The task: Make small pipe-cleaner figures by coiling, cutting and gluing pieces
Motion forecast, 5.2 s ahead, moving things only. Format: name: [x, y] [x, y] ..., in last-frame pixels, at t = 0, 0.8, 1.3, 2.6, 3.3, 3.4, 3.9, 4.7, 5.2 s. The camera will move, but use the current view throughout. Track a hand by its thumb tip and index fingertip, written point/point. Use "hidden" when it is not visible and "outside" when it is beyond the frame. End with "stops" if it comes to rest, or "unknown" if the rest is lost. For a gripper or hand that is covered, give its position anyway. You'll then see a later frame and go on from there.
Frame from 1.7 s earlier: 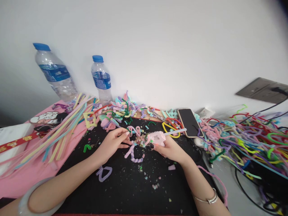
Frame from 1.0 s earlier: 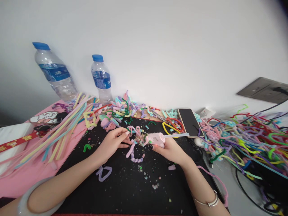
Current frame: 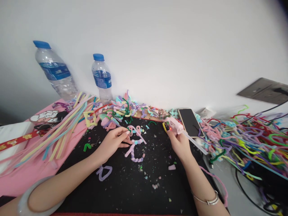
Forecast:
pink hot glue gun: [175, 125] [161, 133] [165, 134] stops
left hand: [132, 131]/[130, 135] [132, 131]/[130, 135] [132, 131]/[131, 134] [133, 138]/[131, 145] [133, 137]/[133, 143] [133, 137]/[133, 143] [133, 140]/[129, 146] [136, 139]/[133, 145] [135, 137]/[133, 143]
right hand: [167, 129]/[165, 123] [167, 139]/[165, 130] [143, 145]/[139, 138] [143, 144]/[140, 143] [144, 143]/[141, 142] [144, 143]/[141, 142] [144, 143]/[141, 142] [143, 146]/[139, 145] [144, 145]/[140, 144]

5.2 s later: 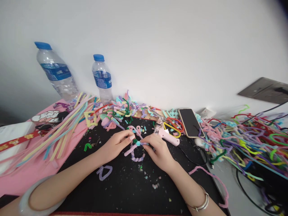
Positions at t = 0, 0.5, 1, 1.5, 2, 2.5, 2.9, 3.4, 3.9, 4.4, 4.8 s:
pink and teal pipe-cleaner figure: [134, 146] [135, 144] [135, 144] [135, 145] [136, 144] [135, 146] [136, 146] [136, 146] [136, 146] [133, 142] [128, 140]
left hand: [135, 137]/[133, 143] [136, 140]/[137, 143] [136, 140]/[136, 144] [136, 141]/[136, 144] [137, 141]/[137, 143] [136, 141]/[137, 144] [136, 141]/[136, 145] [136, 142]/[136, 145] [136, 142]/[135, 146] [134, 138]/[133, 141] [129, 136]/[128, 138]

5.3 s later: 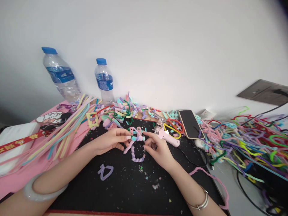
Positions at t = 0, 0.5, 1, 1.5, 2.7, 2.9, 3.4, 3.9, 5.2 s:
pink and teal pipe-cleaner figure: [132, 141] [126, 125] [130, 130] [133, 138] [127, 143] [126, 143] [125, 142] [130, 148] [130, 150]
twisted lilac pipe-cleaner piece: [137, 160] [137, 160] [137, 160] [137, 160] [137, 160] [136, 159] [138, 147] [137, 141] [142, 141]
thin bent lilac pipe-cleaner piece: [140, 135] [140, 135] [142, 131] [147, 122] [141, 124] stops
left hand: [132, 138]/[132, 139] [124, 126]/[122, 124] [128, 129]/[128, 129] [131, 135]/[132, 135] [125, 140]/[124, 139] [125, 141]/[123, 139] [123, 140]/[121, 138] [128, 145]/[126, 143] [129, 146]/[122, 143]
right hand: [145, 146]/[142, 135] [156, 135]/[153, 135] [152, 136]/[150, 136] [160, 133]/[158, 131] [153, 138]/[148, 133] [140, 154]/[139, 143] [140, 150]/[138, 148] [143, 141]/[142, 141] [212, 143]/[208, 143]

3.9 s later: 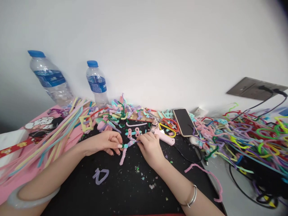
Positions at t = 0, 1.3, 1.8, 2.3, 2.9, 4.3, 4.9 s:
long purple pipe cleaner: hidden hidden hidden hidden hidden [232, 124] [225, 114]
wavy pink pipe cleaner: hidden hidden hidden [193, 125] [188, 121] stops
left hand: [123, 146]/[121, 145] [124, 147]/[117, 145] [124, 146]/[126, 141] [123, 142]/[125, 142] [125, 135]/[126, 138] [124, 135]/[125, 138] [121, 128]/[123, 129]
right hand: [139, 142]/[137, 142] [205, 139]/[200, 139] [233, 137]/[233, 133] [236, 133]/[236, 135] [204, 123]/[199, 124] [230, 124]/[229, 124] [242, 102]/[232, 104]

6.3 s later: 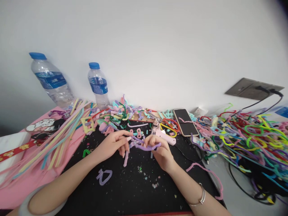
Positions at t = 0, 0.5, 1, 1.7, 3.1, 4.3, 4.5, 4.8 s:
long purple pipe cleaner: [145, 148] [137, 146] [135, 147] [130, 142] [132, 145] [167, 192] [174, 179] [163, 170]
left hand: [131, 138]/[132, 138] [123, 128]/[119, 136] [113, 120]/[111, 129] [103, 116]/[104, 119] [102, 114]/[101, 117] [137, 147]/[137, 144] [136, 147]/[137, 147] [134, 143]/[131, 150]
right hand: [155, 148]/[155, 150] [145, 147]/[153, 150] [140, 164]/[148, 157] [140, 150]/[137, 151] [152, 158]/[137, 160] [138, 152]/[140, 157] [138, 154]/[138, 161] [138, 158]/[135, 152]

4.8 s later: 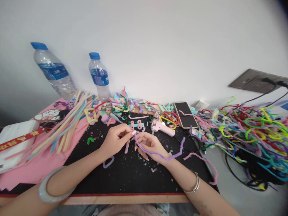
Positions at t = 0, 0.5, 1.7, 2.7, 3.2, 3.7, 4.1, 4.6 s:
long purple pipe cleaner: [161, 156] [163, 146] [162, 142] [162, 140] [163, 140] [163, 140] [163, 146] [165, 147]
left hand: [134, 132]/[131, 138] [138, 139]/[138, 140] [140, 148]/[131, 152] [137, 141]/[138, 139] [136, 142]/[137, 142] [137, 143]/[138, 144] [137, 144]/[139, 145] [139, 146]/[138, 150]
right hand: [138, 145]/[135, 140] [141, 141]/[143, 149] [142, 142]/[146, 153] [144, 136]/[146, 146] [143, 137]/[145, 148] [143, 136]/[145, 148] [141, 143]/[144, 154] [140, 143]/[144, 152]

